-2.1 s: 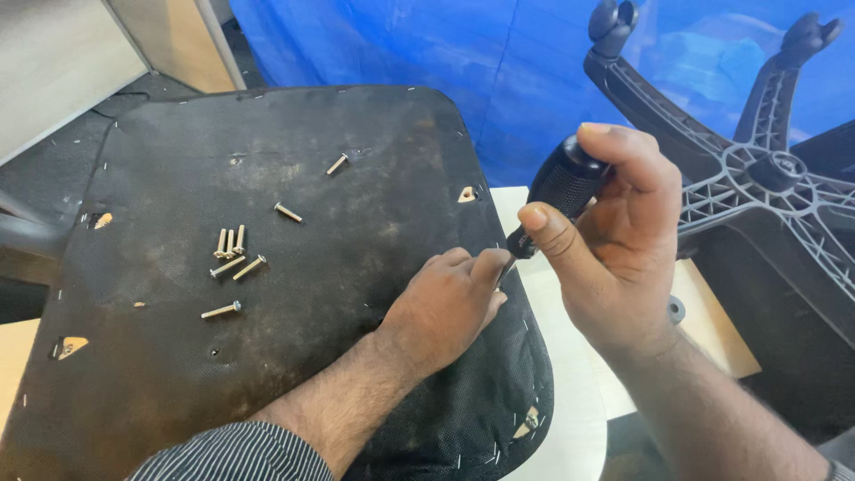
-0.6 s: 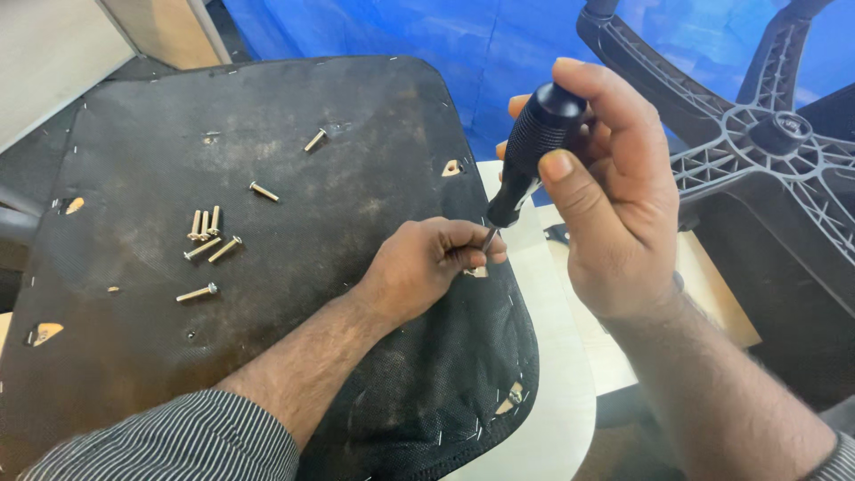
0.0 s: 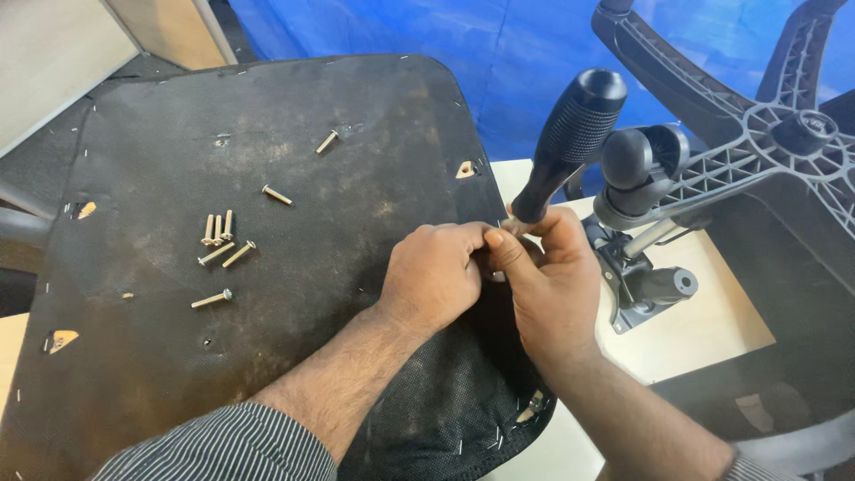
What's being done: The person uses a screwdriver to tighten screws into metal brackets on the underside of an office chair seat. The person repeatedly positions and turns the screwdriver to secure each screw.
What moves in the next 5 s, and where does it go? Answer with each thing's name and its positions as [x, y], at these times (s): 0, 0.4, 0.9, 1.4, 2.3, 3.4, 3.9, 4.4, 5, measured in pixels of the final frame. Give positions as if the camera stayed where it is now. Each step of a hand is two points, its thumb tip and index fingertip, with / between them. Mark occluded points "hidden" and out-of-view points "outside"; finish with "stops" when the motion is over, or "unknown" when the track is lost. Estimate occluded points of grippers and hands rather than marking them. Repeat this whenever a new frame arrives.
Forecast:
black-handled screwdriver: [558, 158] [580, 165] [565, 151] [567, 164] [577, 158] [576, 178] [583, 166] [566, 179] [556, 175]
left hand: [478, 251]/[497, 245] [497, 261]/[491, 249] [486, 262]/[496, 253] [480, 270]/[483, 246] [483, 268]/[484, 240] [476, 272]/[482, 247] [475, 264]/[493, 237] [479, 271]/[487, 253] [479, 264]/[492, 245]
right hand: [495, 235]/[513, 219] [509, 246]/[516, 230] [513, 242]/[511, 220] [496, 243]/[506, 229] [515, 245]/[506, 219] [497, 250]/[501, 222] [510, 247]/[506, 217] [495, 251]/[499, 228] [505, 252]/[501, 219]

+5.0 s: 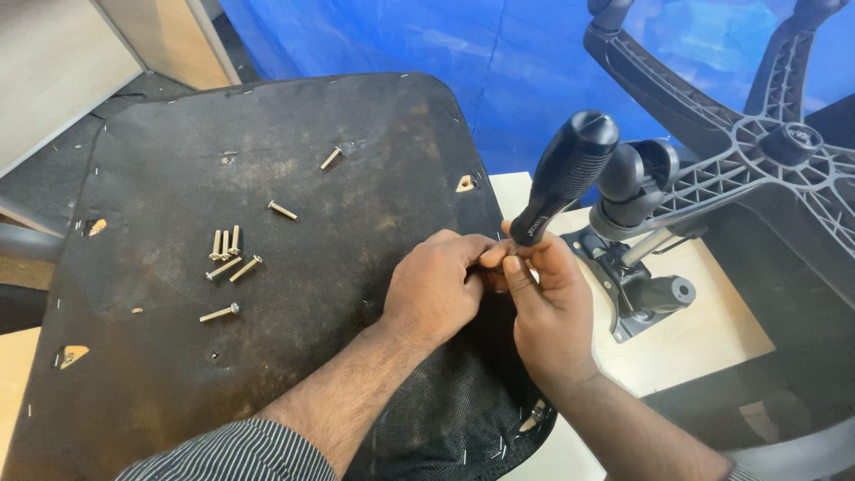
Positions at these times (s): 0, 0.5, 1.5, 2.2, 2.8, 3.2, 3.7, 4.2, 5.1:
black-handled screwdriver: [556, 184] [558, 160] [558, 168] [557, 162] [575, 159] [554, 166] [554, 163] [550, 171] [537, 152]
left hand: [482, 271]/[495, 253] [510, 275]/[499, 265] [504, 281]/[498, 267] [505, 279]/[495, 269] [502, 282]/[496, 266] [494, 257]/[515, 239] [498, 255]/[511, 255] [510, 268]/[507, 261] [511, 269]/[503, 264]
right hand: [508, 259]/[503, 227] [520, 191]/[617, 102] [514, 204]/[603, 90] [552, 196]/[601, 91] [594, 180]/[634, 83] [545, 187]/[600, 94] [532, 178]/[588, 89] [570, 161]/[594, 90] [829, 81]/[704, 89]

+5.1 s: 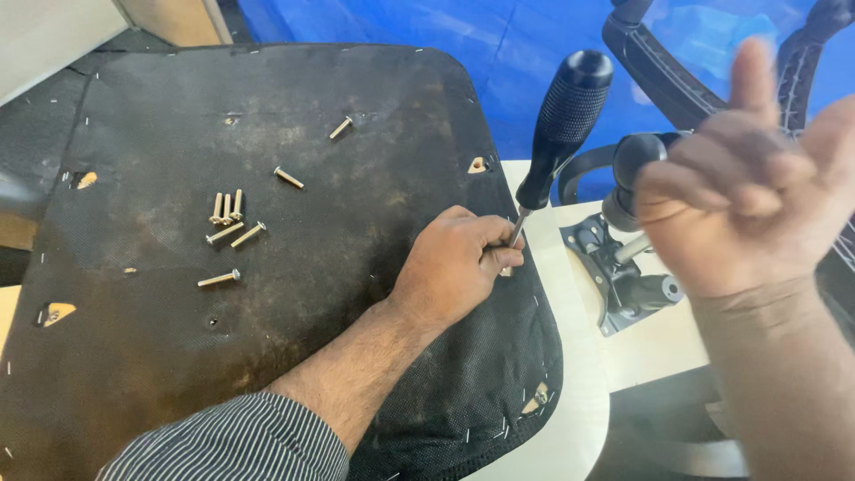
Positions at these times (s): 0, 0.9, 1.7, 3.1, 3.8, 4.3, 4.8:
black-handled screwdriver: [556, 140] [586, 157] [588, 168] [541, 168] [577, 149] [556, 176] [513, 150]
left hand: [521, 257]/[512, 252] [503, 260]/[498, 248] [497, 267]/[499, 246] [490, 269]/[497, 232] [497, 272]/[502, 231] [500, 272]/[497, 239] [515, 277]/[498, 249]
right hand: outside/[739, 84] [524, 237]/[536, 239] [532, 243]/[531, 207] [499, 245]/[522, 242] [526, 242]/[521, 236] [510, 235]/[555, 188] [526, 188]/[651, 81]

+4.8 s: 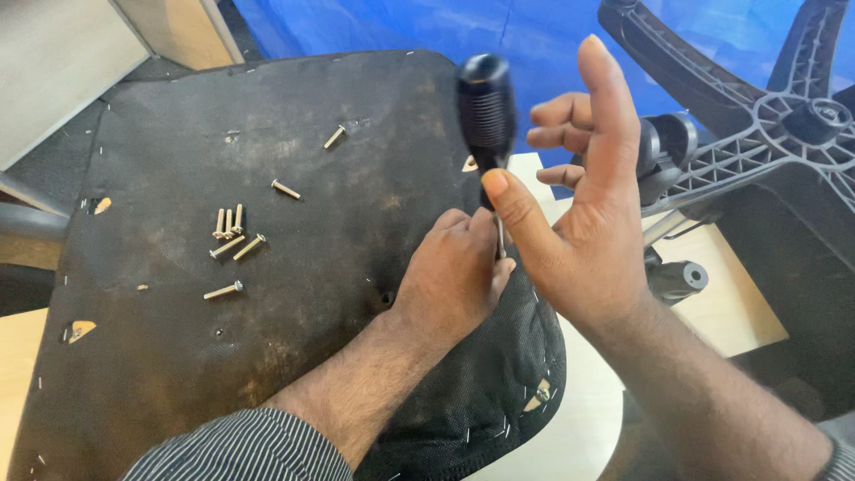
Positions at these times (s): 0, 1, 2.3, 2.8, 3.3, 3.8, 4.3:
black-handled screwdriver: [490, 143] [565, 142] [562, 147] [553, 155] [568, 137] [574, 146] [556, 145]
left hand: [510, 270]/[491, 243] [500, 259]/[499, 208] [512, 248]/[502, 186] [515, 259]/[491, 238] [500, 277]/[496, 188] [495, 262]/[505, 209] [498, 261]/[502, 214]
right hand: [498, 181]/[602, 64] [528, 166]/[617, 52] [567, 152]/[607, 61] [526, 159]/[576, 77] [541, 145]/[588, 61] [560, 163]/[606, 72] [557, 166]/[584, 54]

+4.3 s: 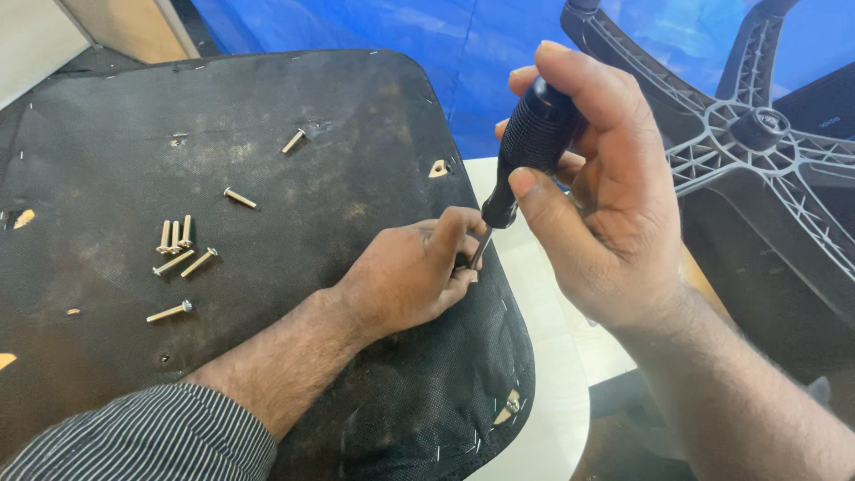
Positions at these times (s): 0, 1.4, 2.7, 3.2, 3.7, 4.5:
black-handled screwdriver: [526, 155] [498, 148] [534, 155] [522, 155] [534, 150] [532, 149]
left hand: [468, 272]/[471, 223] [474, 278]/[477, 261] [497, 277]/[476, 257] [493, 259]/[483, 253] [483, 255]/[497, 254] [474, 267]/[490, 256]
right hand: [529, 180]/[557, 64] [474, 185]/[517, 75] [497, 157]/[519, 87] [476, 161]/[507, 82] [484, 141]/[528, 45] [482, 142]/[527, 41]

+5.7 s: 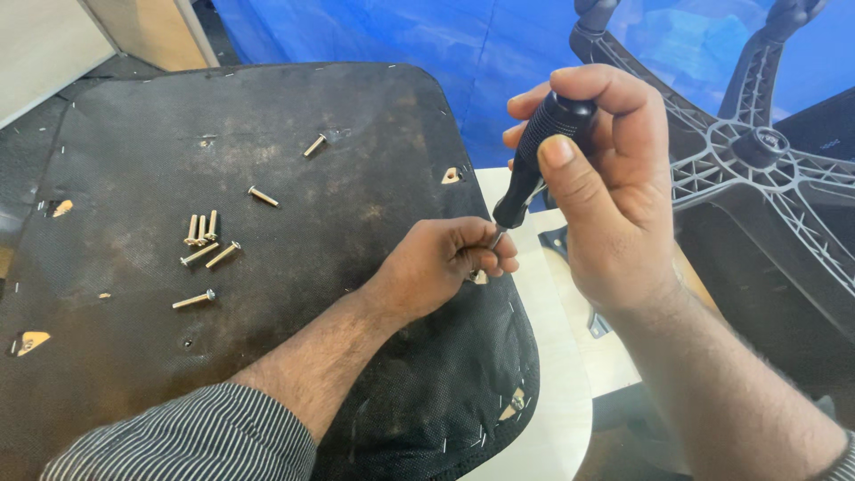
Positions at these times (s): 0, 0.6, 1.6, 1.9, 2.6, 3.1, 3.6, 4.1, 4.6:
left hand: [495, 250]/[509, 251] [507, 270]/[487, 255] [485, 282]/[480, 265] [487, 278]/[482, 261] [489, 281]/[481, 267] [493, 275]/[489, 258] [493, 278]/[495, 261] [478, 282]/[483, 262] [478, 278]/[480, 262]
right hand: [551, 149]/[568, 89] [492, 165]/[541, 65] [547, 141]/[553, 98] [582, 136]/[561, 104] [592, 148]/[584, 122] [566, 166]/[586, 113] [525, 166]/[580, 109] [549, 167]/[596, 104] [517, 172]/[568, 99]

